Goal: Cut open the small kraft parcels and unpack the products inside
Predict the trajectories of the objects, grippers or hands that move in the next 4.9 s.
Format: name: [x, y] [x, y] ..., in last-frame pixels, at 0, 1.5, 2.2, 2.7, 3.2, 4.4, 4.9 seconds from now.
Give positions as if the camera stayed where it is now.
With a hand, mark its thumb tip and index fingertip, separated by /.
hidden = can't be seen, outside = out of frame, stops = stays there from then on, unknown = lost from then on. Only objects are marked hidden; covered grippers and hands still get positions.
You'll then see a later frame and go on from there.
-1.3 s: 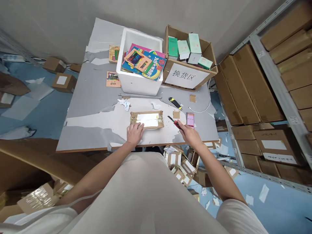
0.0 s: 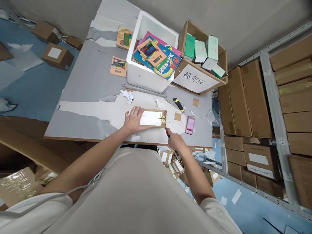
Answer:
small kraft parcel: [152, 118] [147, 113] [151, 114] [152, 116] [152, 115] [149, 114] [147, 114]
red and black utility knife: [167, 132] [161, 131] [171, 121] [166, 122] [167, 128] [169, 123] [169, 123]
left hand: [149, 127]/[144, 110] [141, 98]/[142, 96] [146, 124]/[142, 106] [149, 126]/[145, 106] [149, 126]/[145, 106] [147, 124]/[147, 120] [150, 130]/[147, 121]
right hand: [171, 138]/[169, 127] [161, 130]/[161, 128] [170, 125]/[172, 115] [167, 132]/[167, 119] [170, 135]/[168, 122] [167, 130]/[170, 123] [156, 118]/[154, 107]

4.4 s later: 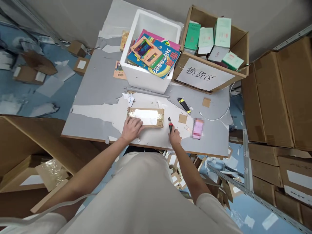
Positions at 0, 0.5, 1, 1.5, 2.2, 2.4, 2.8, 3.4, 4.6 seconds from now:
red and black utility knife: [171, 126] [169, 128] [167, 130] [165, 134] stops
left hand: [143, 128]/[144, 124] [147, 134]/[145, 124] [147, 134]/[146, 124] [146, 137]/[145, 127] [136, 132]/[134, 112] [133, 129]/[133, 111] [131, 128]/[133, 110] [134, 126]/[135, 109] [136, 126]/[137, 107]
right hand: [169, 134]/[173, 127] [153, 121]/[151, 110] [148, 119]/[148, 108] [153, 103]/[154, 100] [149, 130]/[150, 121] [150, 131]/[151, 126] [151, 134]/[150, 131] [157, 133]/[156, 135] [166, 126]/[164, 125]

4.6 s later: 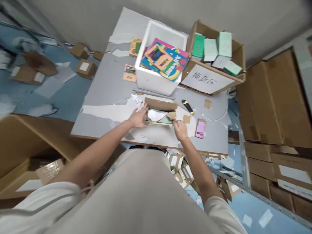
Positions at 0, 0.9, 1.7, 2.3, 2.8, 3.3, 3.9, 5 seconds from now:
small kraft parcel: [159, 112] [162, 115] [163, 116] [161, 117] [158, 117] [158, 117] [162, 104] [157, 97]
green and white product box: [165, 120] [165, 120] [167, 116] [162, 106] [136, 97] [97, 98] [125, 115] [163, 129]
left hand: [150, 125]/[150, 108] [158, 131]/[148, 105] [157, 130]/[146, 104] [157, 125]/[149, 102] [141, 110]/[140, 99] [112, 105]/[107, 101] [133, 125]/[132, 120] [145, 119]/[150, 120]
right hand: [178, 125]/[175, 125] [171, 123]/[168, 120] [152, 121]/[149, 112] [166, 115]/[168, 101] [141, 107]/[142, 81] [136, 91]/[145, 71] [167, 113]/[164, 111] [169, 139]/[182, 124]

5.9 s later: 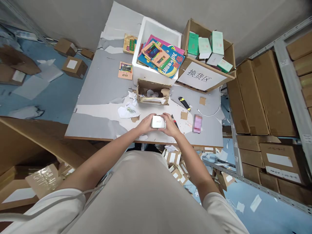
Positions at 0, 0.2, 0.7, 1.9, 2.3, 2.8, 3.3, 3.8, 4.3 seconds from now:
green and white product box: [158, 122] [158, 122] [157, 121] [155, 120] [157, 120] [163, 127] [166, 139] stops
cream-white bottle: hidden hidden hidden [155, 118] [160, 116] [176, 106] stops
left hand: [158, 130]/[157, 115] [159, 130]/[158, 116] [154, 131]/[154, 112] [158, 127]/[156, 115] [160, 127]/[156, 114] [168, 126]/[154, 105] [157, 121]/[162, 116] [159, 122]/[165, 119] [162, 124]/[162, 117]
right hand: [157, 129]/[159, 117] [158, 126]/[160, 116] [163, 131]/[159, 127] [154, 122]/[158, 115] [160, 120]/[162, 113] [195, 89]/[198, 85] [200, 92]/[197, 88] [203, 91]/[199, 85] [207, 95]/[196, 88]

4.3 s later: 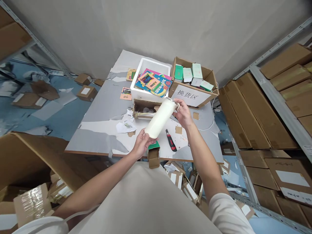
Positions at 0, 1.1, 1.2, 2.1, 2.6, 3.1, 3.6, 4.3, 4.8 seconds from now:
green and white product box: [154, 150] [155, 146] [155, 142] [152, 133] [152, 133] [152, 134] [151, 132] [154, 130] [227, 77]
cream-white bottle: [160, 118] [163, 126] [163, 126] [155, 130] [152, 131] hidden hidden hidden hidden
left hand: [148, 133]/[151, 128] [152, 142]/[152, 142] [150, 137]/[151, 138] [149, 127]/[150, 128] [148, 126]/[146, 125] [148, 142]/[151, 133] [152, 139]/[151, 128] [141, 119]/[143, 110] [143, 118]/[143, 111]
right hand: [179, 106]/[175, 102] [176, 118]/[179, 114] [176, 119]/[178, 112] [151, 132]/[155, 127] [155, 133]/[157, 125] [158, 141]/[153, 133] [154, 129]/[150, 126] [153, 137]/[154, 130] [229, 80]/[234, 80]

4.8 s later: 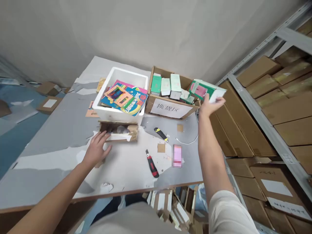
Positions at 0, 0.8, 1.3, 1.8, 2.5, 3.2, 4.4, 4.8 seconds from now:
small kraft parcel: [118, 132] [118, 132] [118, 130] [117, 130] [115, 131] [118, 137] outside outside
green and white product box: [207, 92] [187, 88] stops
white packing paper sheet: [82, 156] [82, 156] [89, 155] [77, 139] [85, 143] [87, 156] outside hidden
crumpled white paper scrap: [97, 136] [97, 136] [97, 136] [97, 136] [97, 136] [96, 138] [172, 229] hidden
left hand: [111, 144]/[112, 134] [109, 150]/[110, 138] [95, 166]/[90, 148] [80, 141]/[81, 139] [82, 147]/[85, 146] [98, 150]/[101, 146] outside outside
right hand: [209, 95]/[215, 95] [174, 119]/[177, 113] [128, 144]/[140, 130] unknown

